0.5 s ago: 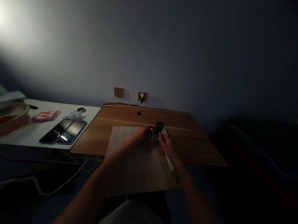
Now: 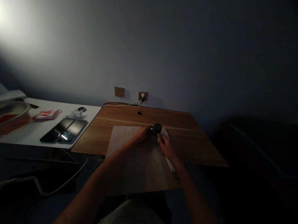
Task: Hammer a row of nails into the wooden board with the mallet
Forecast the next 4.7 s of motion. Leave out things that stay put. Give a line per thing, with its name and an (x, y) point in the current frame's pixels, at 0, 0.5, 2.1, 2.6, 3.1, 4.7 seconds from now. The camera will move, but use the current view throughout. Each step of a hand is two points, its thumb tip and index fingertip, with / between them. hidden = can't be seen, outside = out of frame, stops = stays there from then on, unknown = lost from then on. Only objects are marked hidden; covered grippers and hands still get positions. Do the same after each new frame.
black-headed mallet with pale handle: hidden (167, 160) hidden hidden (163, 151) (165, 160)
left hand: (149, 134)/(154, 129) (147, 141)/(151, 135) (145, 134)/(149, 133) (145, 135)/(148, 132) (145, 135)/(148, 129) (139, 134)/(143, 133)

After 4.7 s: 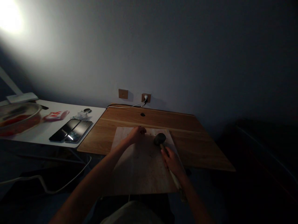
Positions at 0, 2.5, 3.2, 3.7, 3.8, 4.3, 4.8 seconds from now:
black-headed mallet with pale handle: (168, 162) (157, 151) (166, 159) stops
left hand: (142, 135)/(146, 134) (143, 136)/(146, 129) (150, 153)/(153, 151) (144, 139)/(148, 139) (140, 134)/(144, 134) (138, 134)/(141, 134) (137, 135)/(141, 134)
right hand: (161, 149)/(161, 151) (149, 140)/(150, 143) (157, 147)/(157, 147) (158, 146)/(158, 151) stops

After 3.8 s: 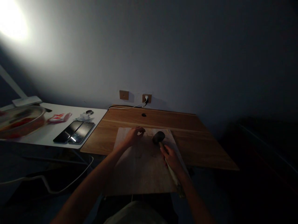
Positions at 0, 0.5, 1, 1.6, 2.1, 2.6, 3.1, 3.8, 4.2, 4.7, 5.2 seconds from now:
black-headed mallet with pale handle: (167, 159) (167, 159) (167, 159) (161, 153) (156, 149) (155, 149) (161, 153) (165, 158) (166, 158) (166, 158) (160, 153)
left hand: (141, 134)/(145, 134) (139, 135)/(142, 134) (139, 136)/(143, 135) (139, 136)/(143, 131) (140, 136)/(143, 131) (141, 136)/(142, 131) (139, 136)/(142, 130) (154, 157)/(158, 158) (136, 133)/(139, 132) (135, 135)/(139, 133) (134, 137)/(138, 130)
right hand: (159, 147)/(160, 151) (159, 148)/(160, 151) (159, 148)/(160, 152) (153, 142)/(155, 146) (146, 138)/(148, 141) (146, 140)/(146, 142) (152, 142)/(153, 146) (158, 147)/(157, 149) (157, 148)/(157, 150) (158, 148)/(157, 150) (152, 143)/(151, 145)

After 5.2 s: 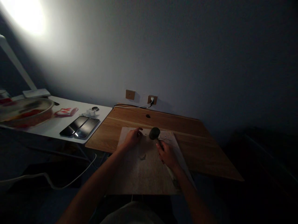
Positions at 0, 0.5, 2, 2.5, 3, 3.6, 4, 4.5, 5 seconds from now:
black-headed mallet with pale handle: (164, 155) (154, 150) hidden (164, 157) (164, 157) (152, 148) (151, 149) (157, 155) (159, 159)
left hand: (139, 137)/(143, 131) (139, 136)/(141, 131) (137, 138)/(140, 137) (135, 135)/(139, 133) (136, 136)/(140, 135) (134, 135)/(139, 131) (134, 135)/(138, 128) (136, 137)/(137, 134) (141, 158)/(141, 158)
right hand: (156, 144)/(155, 147) (147, 140)/(146, 142) unknown

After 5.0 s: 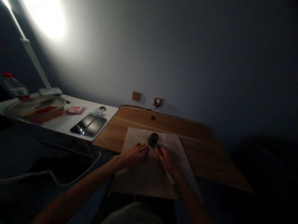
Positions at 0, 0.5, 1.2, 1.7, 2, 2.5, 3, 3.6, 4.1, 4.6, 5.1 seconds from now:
black-headed mallet with pale handle: (163, 162) (163, 161) (163, 162) (157, 155) (152, 150) (162, 162) (190, 165) (221, 168) stops
pale square wooden board: (153, 162) (153, 162) (153, 162) (153, 162) (153, 162) (153, 162) (153, 162) (154, 160) (178, 160) (209, 165) (211, 166)
left hand: (146, 158)/(146, 159) (137, 136)/(140, 136) (136, 137)/(140, 135) (136, 136)/(140, 131) (136, 136)/(140, 130) (136, 136)/(140, 129) (136, 136)/(138, 131) (123, 159)/(125, 154) (151, 164)/(154, 158) (175, 168)/(181, 162) (148, 145)/(152, 140)
right hand: (155, 149)/(154, 151) (155, 149)/(156, 152) (155, 149)/(155, 152) (149, 144)/(150, 149) (144, 139)/(145, 143) (157, 143)/(156, 146) unknown

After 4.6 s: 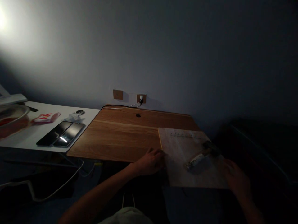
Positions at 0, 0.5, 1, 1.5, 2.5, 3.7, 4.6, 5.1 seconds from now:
left hand: (160, 164)/(165, 158) (132, 145)/(136, 139) (132, 145)/(134, 144) (132, 146)/(132, 146) (137, 148)/(138, 145) (135, 153)/(137, 149) (137, 153)/(138, 149) (138, 154)/(140, 150)
right hand: (222, 164)/(220, 161) (141, 142)/(140, 138) (144, 140)/(143, 139) (143, 141)/(142, 141) (142, 144)/(140, 139) (138, 162)/(126, 156) (137, 163)/(126, 157) (140, 162)/(129, 156)

